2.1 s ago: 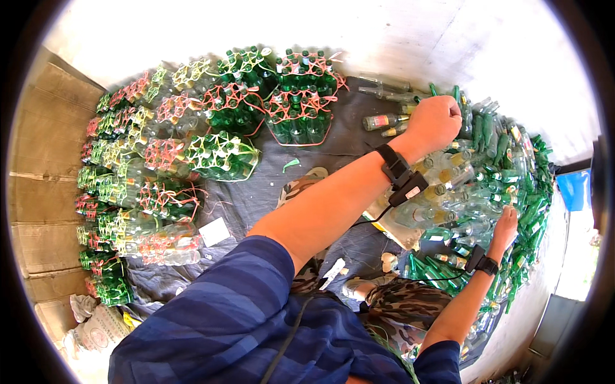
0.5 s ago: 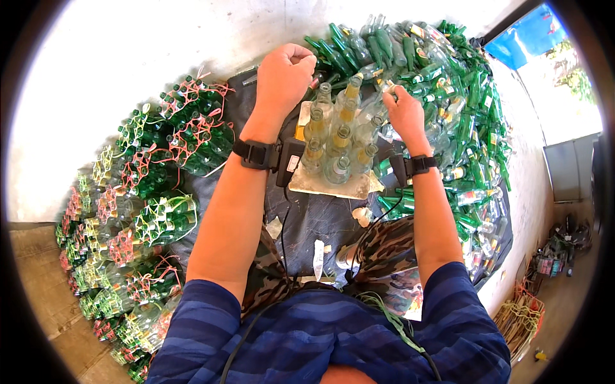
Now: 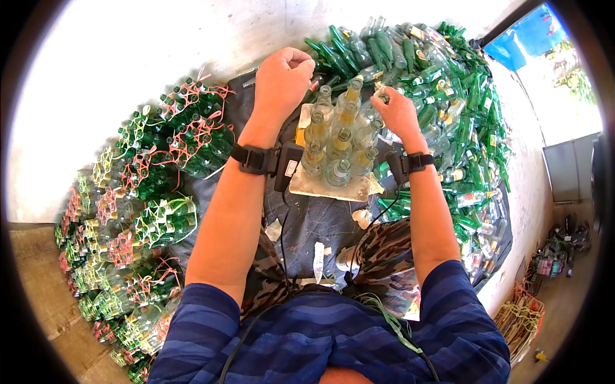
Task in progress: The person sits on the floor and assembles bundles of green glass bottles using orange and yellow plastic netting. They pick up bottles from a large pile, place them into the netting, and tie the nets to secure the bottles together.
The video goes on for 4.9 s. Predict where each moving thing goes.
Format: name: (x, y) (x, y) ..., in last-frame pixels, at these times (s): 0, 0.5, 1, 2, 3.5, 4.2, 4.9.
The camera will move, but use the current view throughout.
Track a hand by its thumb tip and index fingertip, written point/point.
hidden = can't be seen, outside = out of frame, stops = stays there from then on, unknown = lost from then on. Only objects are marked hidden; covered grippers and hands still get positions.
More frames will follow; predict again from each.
yellow plastic strap: hidden hidden hidden hidden (404, 313) (480, 300) (451, 305)
left hand: (309, 64)/(309, 65) (315, 68)/(313, 69) (313, 75)/(313, 76) (324, 223)/(329, 210) (328, 228)/(333, 216) (356, 220)/(361, 210) (445, 285)/(447, 280)
right hand: (374, 99)/(379, 98) (368, 102)/(377, 100) (398, 103)/(402, 97) (398, 298)/(400, 296) (412, 316)/(409, 318) (530, 285)/(524, 280) (499, 280)/(494, 267)

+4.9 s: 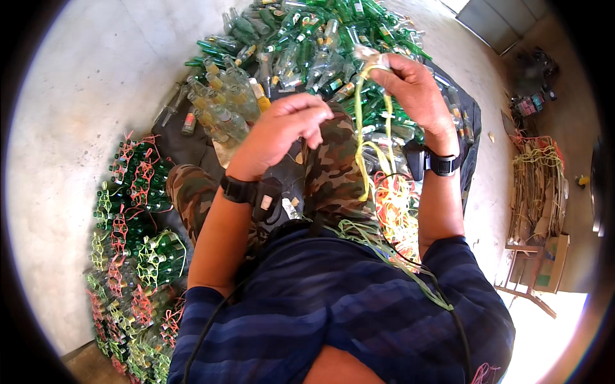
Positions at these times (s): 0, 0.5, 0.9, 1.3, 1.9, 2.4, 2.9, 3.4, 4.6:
yellow plastic strap: (360, 130) (355, 121) (318, 114) (242, 100) (254, 106) (273, 149) (277, 134) (294, 140) (281, 148)
left hand: (325, 113)/(332, 113) (359, 134)/(363, 138) (258, 68)/(279, 72) (115, 89)/(122, 71) (120, 85)/(137, 62) (219, 88)/(250, 74) (262, 99)/(288, 92) (273, 101)/(289, 111) (244, 99)/(261, 105)
right hand: (374, 70)/(364, 69) (369, 49)/(360, 53) (389, 90)/(391, 90) (433, 114)/(433, 115) (384, 133)/(380, 125) (338, 125)/(339, 100) (300, 123)/(297, 111) (303, 135)/(306, 132) (307, 136)/(307, 113)

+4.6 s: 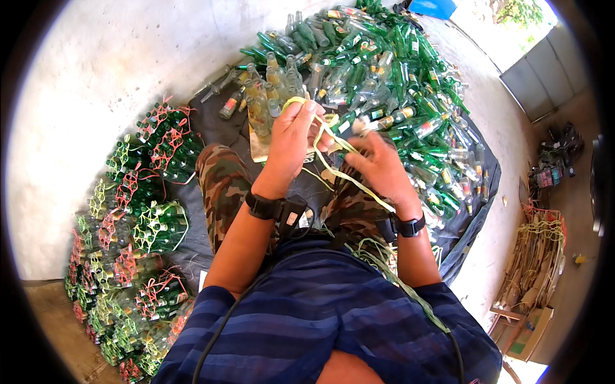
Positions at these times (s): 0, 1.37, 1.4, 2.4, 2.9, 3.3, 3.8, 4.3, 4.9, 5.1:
yellow plastic strap: (327, 158) (254, 174) (256, 176) (294, 78) (267, 46) (270, 60) (313, 96) (313, 111) (317, 98) (315, 90)
left hand: (309, 103)/(322, 113) (118, 110)/(128, 113) (118, 112)/(128, 115) (231, 97)/(234, 101) (217, 64)/(220, 66) (234, 74)/(236, 78) (251, 105)/(256, 102) (246, 137)/(248, 132) (265, 152)/(263, 143) (268, 150)/(265, 141)
right hand: (352, 154)/(357, 134) (359, 199)/(355, 194) (363, 194)/(355, 193) (370, 61)/(369, 68) (327, 43)/(329, 47) (310, 59)/(313, 65) (325, 99)/(330, 104) (320, 125)/(323, 128) (333, 105)/(333, 104) (337, 99)/(334, 99)

